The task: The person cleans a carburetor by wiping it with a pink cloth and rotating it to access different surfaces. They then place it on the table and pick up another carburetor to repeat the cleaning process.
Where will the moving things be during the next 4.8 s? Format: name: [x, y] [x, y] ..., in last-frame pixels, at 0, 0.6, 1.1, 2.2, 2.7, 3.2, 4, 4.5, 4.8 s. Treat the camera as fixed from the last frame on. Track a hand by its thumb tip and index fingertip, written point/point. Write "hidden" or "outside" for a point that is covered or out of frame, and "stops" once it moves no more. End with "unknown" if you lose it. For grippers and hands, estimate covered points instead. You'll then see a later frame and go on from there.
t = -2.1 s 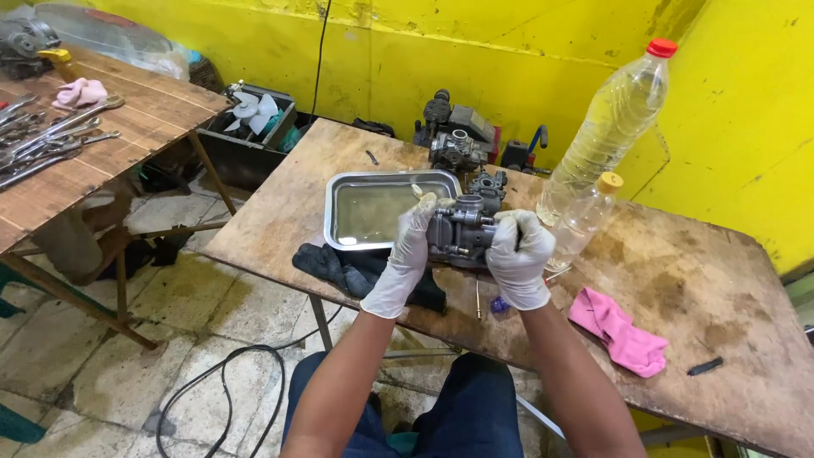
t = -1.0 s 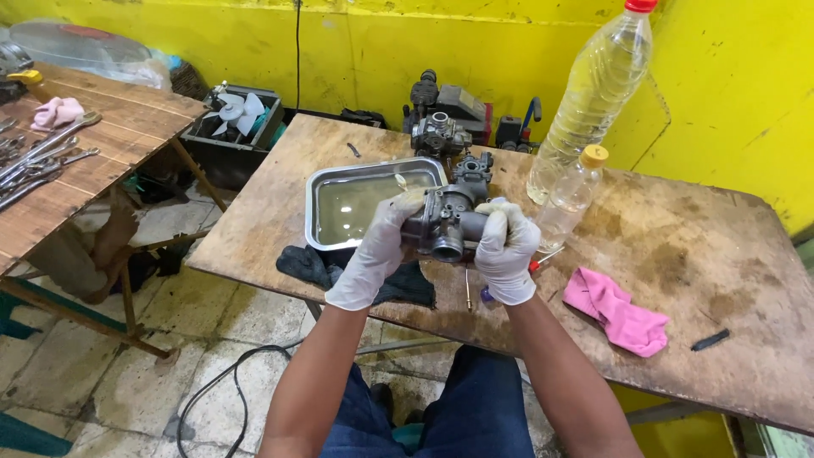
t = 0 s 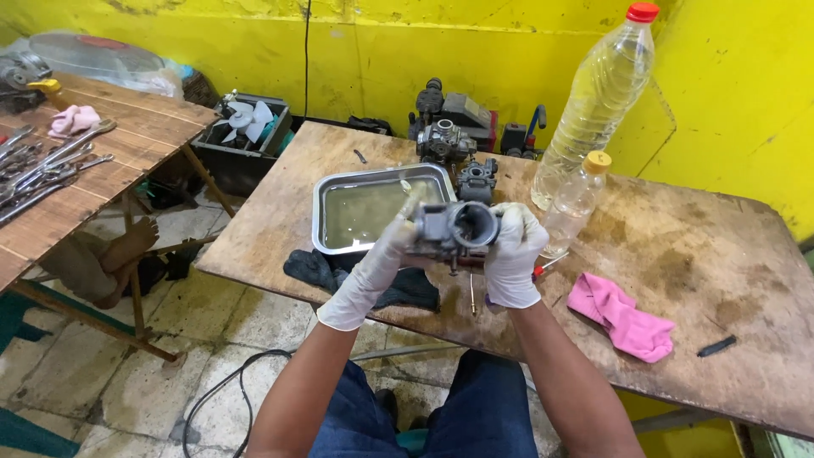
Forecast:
grey metal carburetor: [454, 232] [438, 246] [445, 247] [442, 246] [439, 241] [442, 239] [438, 250] [447, 256] [439, 257]
left hand: [442, 235]/[440, 200] [446, 264]/[427, 209] [409, 216]/[406, 180] [422, 218]/[428, 222] [448, 267]/[435, 212] [428, 227]/[423, 213] [428, 225]/[429, 217] [458, 289]/[451, 238] [449, 280]/[438, 235]
right hand: [507, 205]/[489, 217] [481, 212]/[464, 227] [498, 215]/[481, 225] [493, 228]/[473, 231] [468, 213]/[465, 226] [481, 211]/[461, 221] [489, 218]/[468, 231] [469, 207]/[455, 222] [461, 221]/[448, 227]

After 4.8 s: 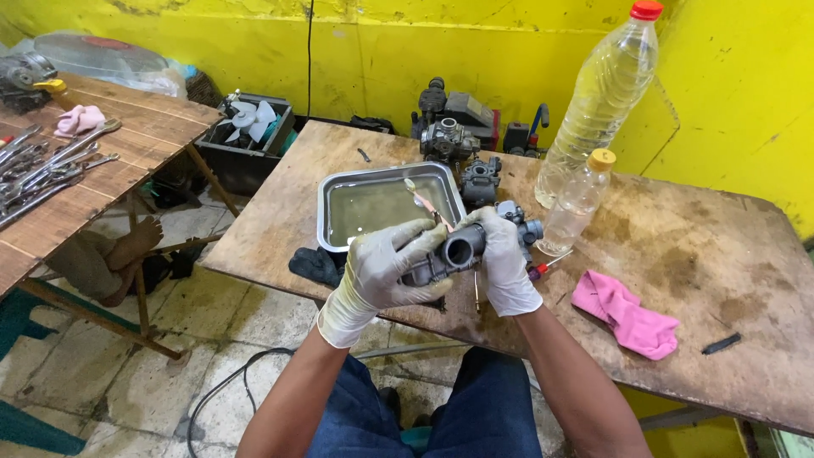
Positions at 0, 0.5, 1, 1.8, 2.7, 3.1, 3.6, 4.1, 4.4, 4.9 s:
grey metal carburetor: [445, 256] [444, 260] [416, 252] [401, 264] [407, 271] stops
left hand: [456, 278]/[445, 233] [454, 283]/[445, 239] [427, 270]/[413, 230] [398, 268]/[384, 238] [406, 268]/[395, 239] [398, 263]/[390, 240] [388, 259]/[382, 239] [402, 280]/[388, 250] stops
right hand: [467, 219]/[453, 225] [465, 221]/[449, 234] [453, 254]/[437, 222] [446, 242]/[424, 231] [443, 285]/[436, 246] [443, 274]/[432, 248] [441, 291]/[446, 232] [443, 276]/[432, 249] [436, 288]/[432, 242] [434, 289]/[423, 233]

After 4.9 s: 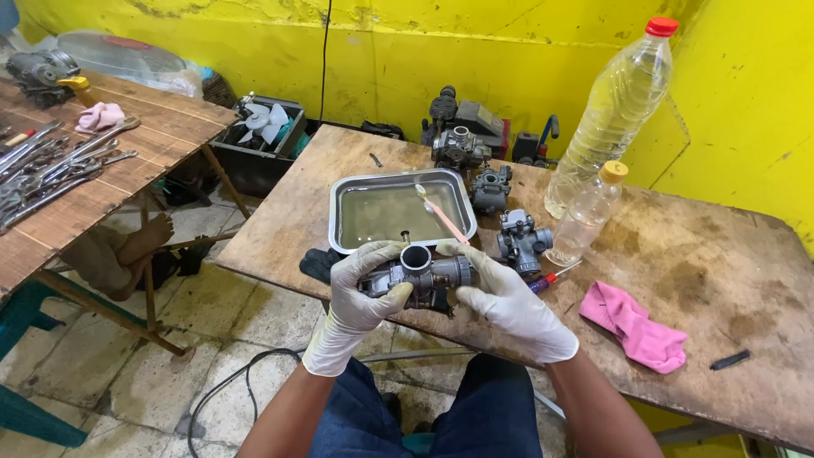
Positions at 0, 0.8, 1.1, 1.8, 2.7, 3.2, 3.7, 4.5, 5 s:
grey metal carburetor: [415, 279] [413, 281] [416, 288] [415, 281] [413, 276] [415, 279] [415, 284] [435, 308] [441, 314]
left hand: [416, 282]/[402, 250] [417, 289]/[402, 255] [425, 303]/[408, 262] [419, 288]/[403, 254] [403, 272]/[394, 245] [422, 289]/[405, 251] [422, 295]/[407, 255] [431, 354]/[429, 304] [447, 354]/[439, 306]
right hand: [445, 293]/[436, 238] [441, 306]/[437, 246] [453, 269]/[439, 290] [457, 265]/[435, 249] [444, 300]/[444, 247] [450, 284]/[447, 235] [464, 267]/[451, 289] [464, 287]/[448, 295] [471, 301]/[453, 270]

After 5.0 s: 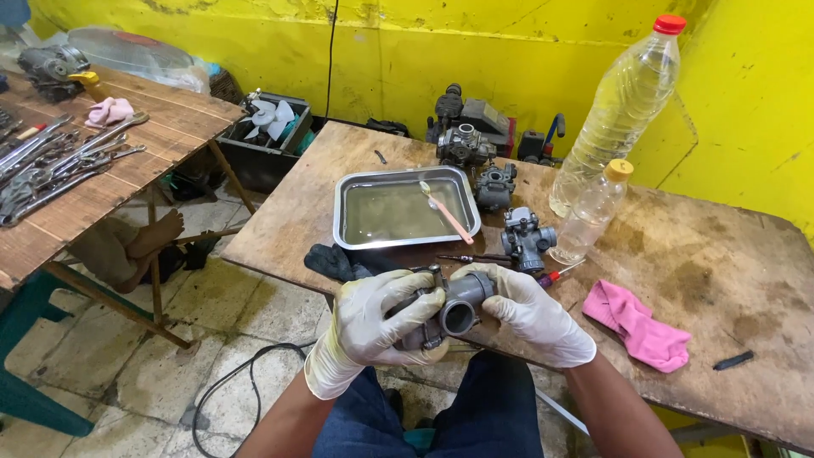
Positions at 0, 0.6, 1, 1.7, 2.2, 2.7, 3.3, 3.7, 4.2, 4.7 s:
grey metal carburetor: [443, 309] [431, 306] [425, 305] [434, 280] [410, 244] [430, 225] [443, 213] [441, 210] [435, 219] [432, 220]
left hand: [448, 349]/[441, 301] [439, 332]/[424, 284] [435, 324]/[415, 283] [433, 282]/[421, 257] [365, 239]/[405, 235] [399, 225]/[430, 224] [410, 208]/[443, 206] [410, 207]/[440, 205] [400, 213]/[432, 210] [396, 220]/[418, 210]
right hand: [473, 297]/[455, 267] [474, 314]/[476, 276] [448, 318]/[458, 290] [476, 251]/[454, 249] [584, 307]/[596, 288] [583, 311]/[589, 293] [584, 310]/[590, 291] [579, 310]/[585, 289] [504, 302]/[500, 281] [403, 280]/[402, 237]

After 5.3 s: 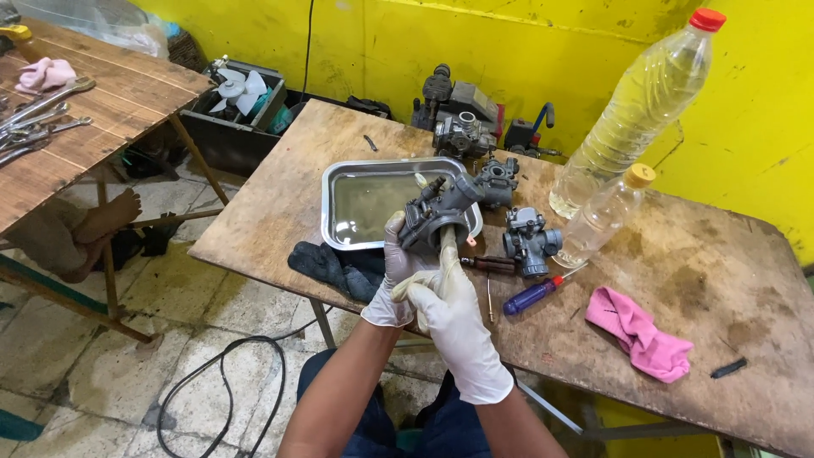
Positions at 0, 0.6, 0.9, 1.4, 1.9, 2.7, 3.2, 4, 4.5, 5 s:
grey metal carburetor: [438, 214] [429, 208] [431, 211] [429, 214] [428, 210] [421, 207] stops
purple and red screwdriver: [537, 293] [537, 293] [537, 293] [537, 293] [537, 293] [537, 293] [543, 292] [555, 318] [559, 305] [559, 305]
thin metal needle with brass end: [490, 300] [490, 300] [490, 300] [490, 300] [490, 300] [490, 300] [490, 300] [490, 300] [491, 298] [466, 265]
left hand: [402, 212]/[444, 205] [395, 210]/[412, 207] [399, 208]/[414, 203] [393, 217]/[416, 209] [392, 213]/[415, 204] [383, 210]/[415, 208] [384, 211]/[417, 213] stops
right hand: [412, 287]/[440, 227] [434, 291]/[452, 233] [425, 274]/[438, 262] [437, 277]/[440, 246] [427, 278]/[435, 250] [529, 282]/[520, 248] [521, 321]/[504, 299] [542, 324]/[538, 299] [489, 317]/[503, 317] [491, 286]/[481, 277]

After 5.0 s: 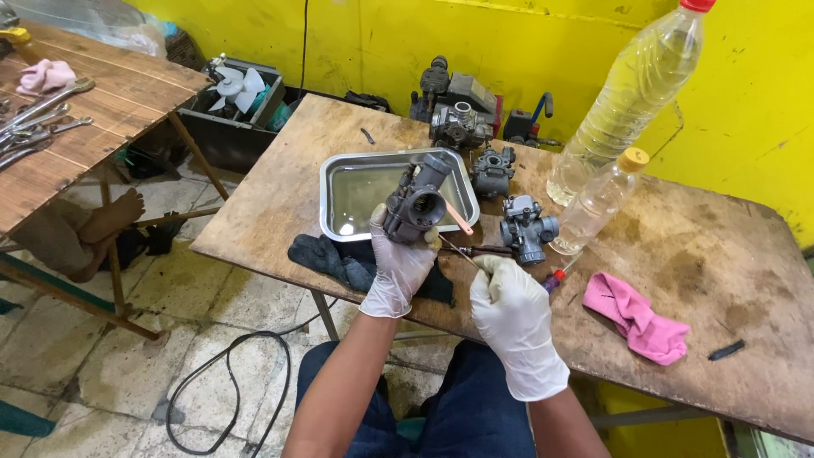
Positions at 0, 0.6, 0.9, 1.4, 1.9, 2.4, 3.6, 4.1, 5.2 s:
grey metal carburetor: [416, 200] [423, 200] [428, 203] [434, 205] [451, 211] [468, 220] [455, 218] [441, 211] [436, 208]
thin metal needle with brass end: [460, 252] [451, 219] [451, 221] hidden hidden hidden hidden hidden hidden
left hand: [381, 203]/[413, 204] [388, 208]/[423, 208] [386, 201]/[424, 201] [399, 208]/[423, 200] [421, 222]/[426, 188] [448, 239]/[435, 194] [429, 218]/[433, 194] [405, 216]/[433, 210] [404, 209]/[432, 210]
right hand: [485, 272]/[474, 263] [470, 230]/[465, 234] [462, 226]/[460, 227] [459, 220]/[454, 219] [478, 231]/[472, 228] [497, 244]/[497, 243] [472, 241]/[468, 241] [460, 229]/[453, 231] [458, 228]/[454, 222]

